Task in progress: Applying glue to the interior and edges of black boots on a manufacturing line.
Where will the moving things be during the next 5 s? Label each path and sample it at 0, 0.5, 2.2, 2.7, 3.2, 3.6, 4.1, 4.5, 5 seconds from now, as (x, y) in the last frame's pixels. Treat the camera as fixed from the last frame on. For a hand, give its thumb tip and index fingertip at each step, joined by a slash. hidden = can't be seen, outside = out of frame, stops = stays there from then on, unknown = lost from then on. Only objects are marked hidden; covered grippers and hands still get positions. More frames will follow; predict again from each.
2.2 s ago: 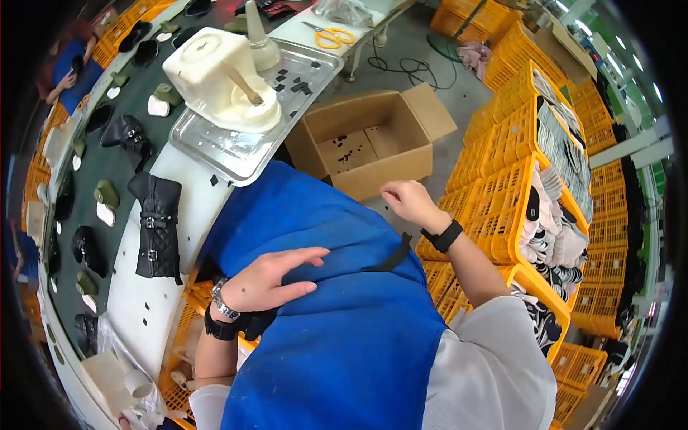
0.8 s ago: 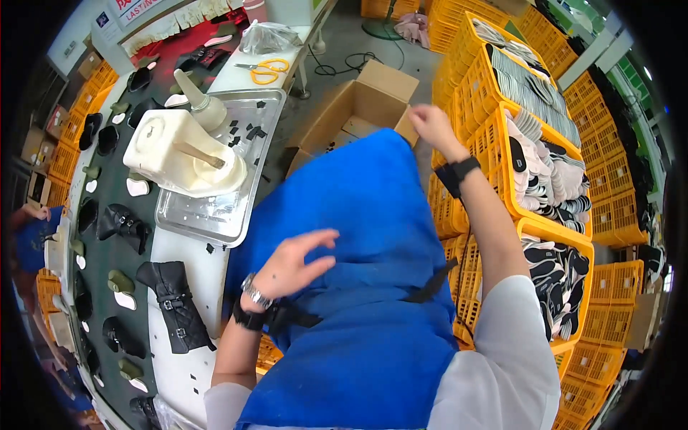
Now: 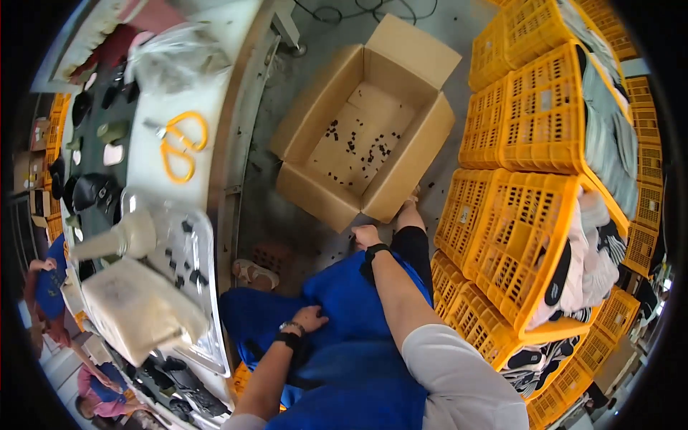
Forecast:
cardboard box with yellow tape: (363, 131) (351, 135) (355, 125) (379, 120) (370, 111) (367, 113) (320, 128) (310, 188) (310, 188)
left hand: (327, 320)/(319, 311) (324, 289)/(320, 282) (275, 173)/(277, 173) (317, 194)/(320, 176) (320, 187)/(298, 169) (316, 191)/(295, 173) (298, 228)/(277, 217) (337, 339)/(332, 309) outside
right hand: (348, 229)/(350, 233) (339, 222)/(334, 228) (433, 173)/(425, 181) (451, 183)/(449, 188) (371, 183)/(376, 164) (394, 171)/(409, 163) (369, 182)/(378, 172) (431, 243)/(431, 233) (430, 283)/(427, 275)

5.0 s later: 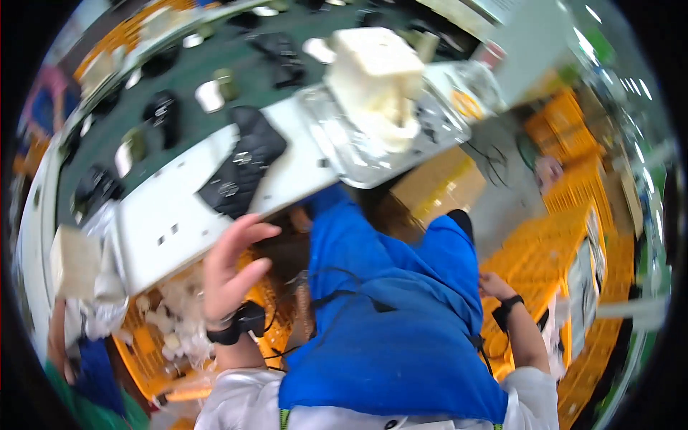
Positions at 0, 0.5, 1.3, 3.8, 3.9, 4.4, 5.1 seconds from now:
black boot with buckles: (243, 163) (243, 163) (243, 163) (243, 163) (243, 163) (246, 169) (137, 183)
left hand: (272, 262)/(263, 215) (308, 301)/(301, 281) (267, 273)/(261, 247) (241, 216)/(201, 173) (246, 217)/(208, 173) (255, 224)/(220, 189) (151, 254)/(179, 210)
right hand: (477, 280)/(471, 280) (427, 240)/(423, 237) (397, 204)/(393, 201) (393, 92)/(374, 76) (378, 119)/(361, 106) (328, 241)/(316, 235) (238, 210)/(226, 203)

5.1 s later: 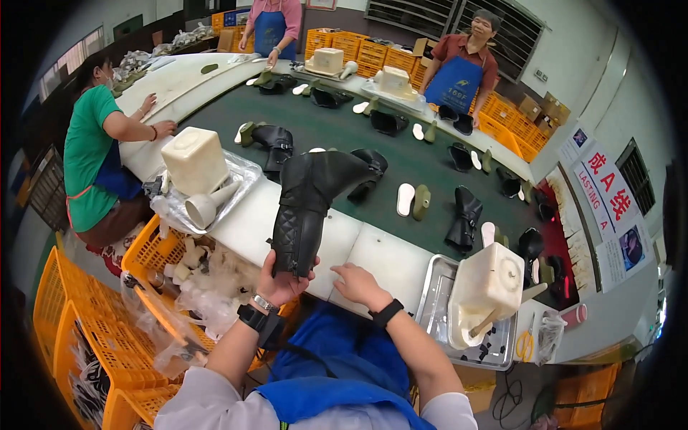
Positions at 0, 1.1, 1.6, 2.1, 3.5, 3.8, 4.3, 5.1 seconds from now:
black boot with buckles: (306, 204) (240, 103) (233, 128) stops
left hand: (269, 249)/(310, 249) (239, 115)/(228, 103) (291, 163)/(288, 154) (368, 333)/(395, 310) (305, 300)/(304, 296) (315, 312)/(312, 293) (333, 340)/(318, 306) (328, 353)/(323, 318)
right hand: (336, 284)/(333, 271) (317, 242)/(327, 222) (316, 239)/(326, 219) (352, 313)/(347, 294) (425, 359)/(427, 358) (418, 379)/(423, 379) (384, 355)/(396, 343) (388, 372)/(397, 353)

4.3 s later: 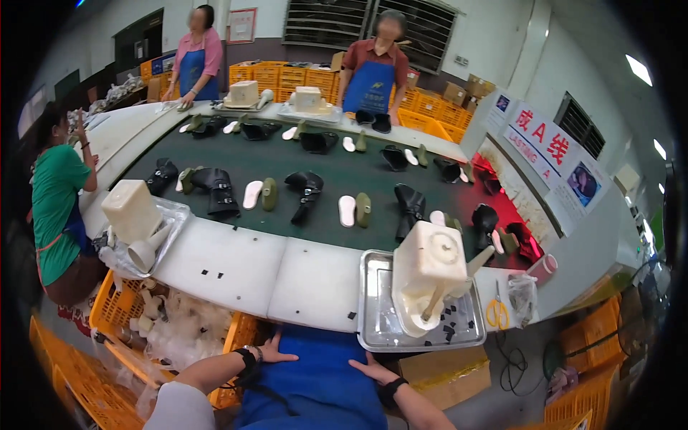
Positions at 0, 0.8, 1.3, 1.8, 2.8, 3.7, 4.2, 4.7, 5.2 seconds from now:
right hand: (351, 363)/(363, 349) (360, 379)/(366, 359) stops

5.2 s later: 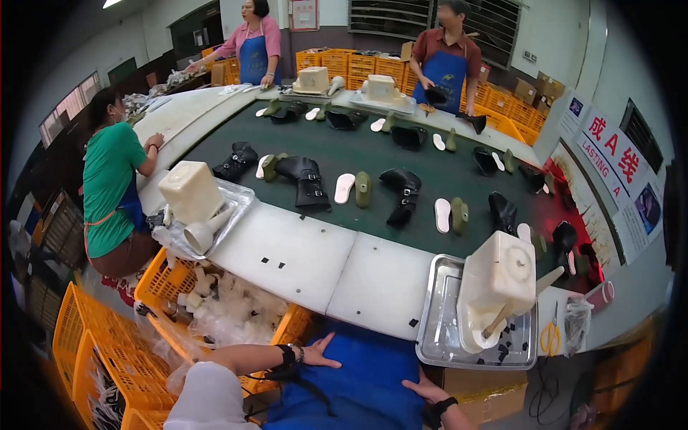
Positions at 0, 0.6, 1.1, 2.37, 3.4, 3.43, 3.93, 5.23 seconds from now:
left hand: (339, 367)/(332, 334) (341, 367)/(333, 334) (323, 300)/(329, 278) (280, 296)/(296, 260) outside outside outside unknown
right hand: (402, 383)/(414, 361) (406, 379)/(415, 362) (342, 331)/(351, 330) (416, 413)/(415, 400) outside outside outside unknown

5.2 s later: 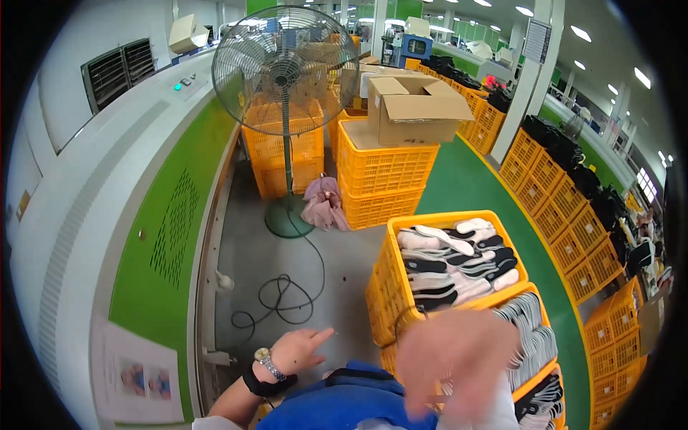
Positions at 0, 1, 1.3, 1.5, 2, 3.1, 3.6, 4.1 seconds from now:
left hand: (323, 359)/(329, 332) (369, 168)/(382, 161) (379, 149)/(391, 145) (391, 133)/(399, 130) (428, 143)/(428, 143) (453, 139)/(448, 139) (463, 125)/(458, 124) (437, 104)/(427, 97)
right hand: (440, 398)/(417, 386) (397, 82)/(392, 77) (407, 96)/(407, 93) (426, 119)/(428, 119) (421, 126)/(417, 126) (455, 126)/(450, 128) (505, 169)/(505, 170) (470, 136)/(469, 138)

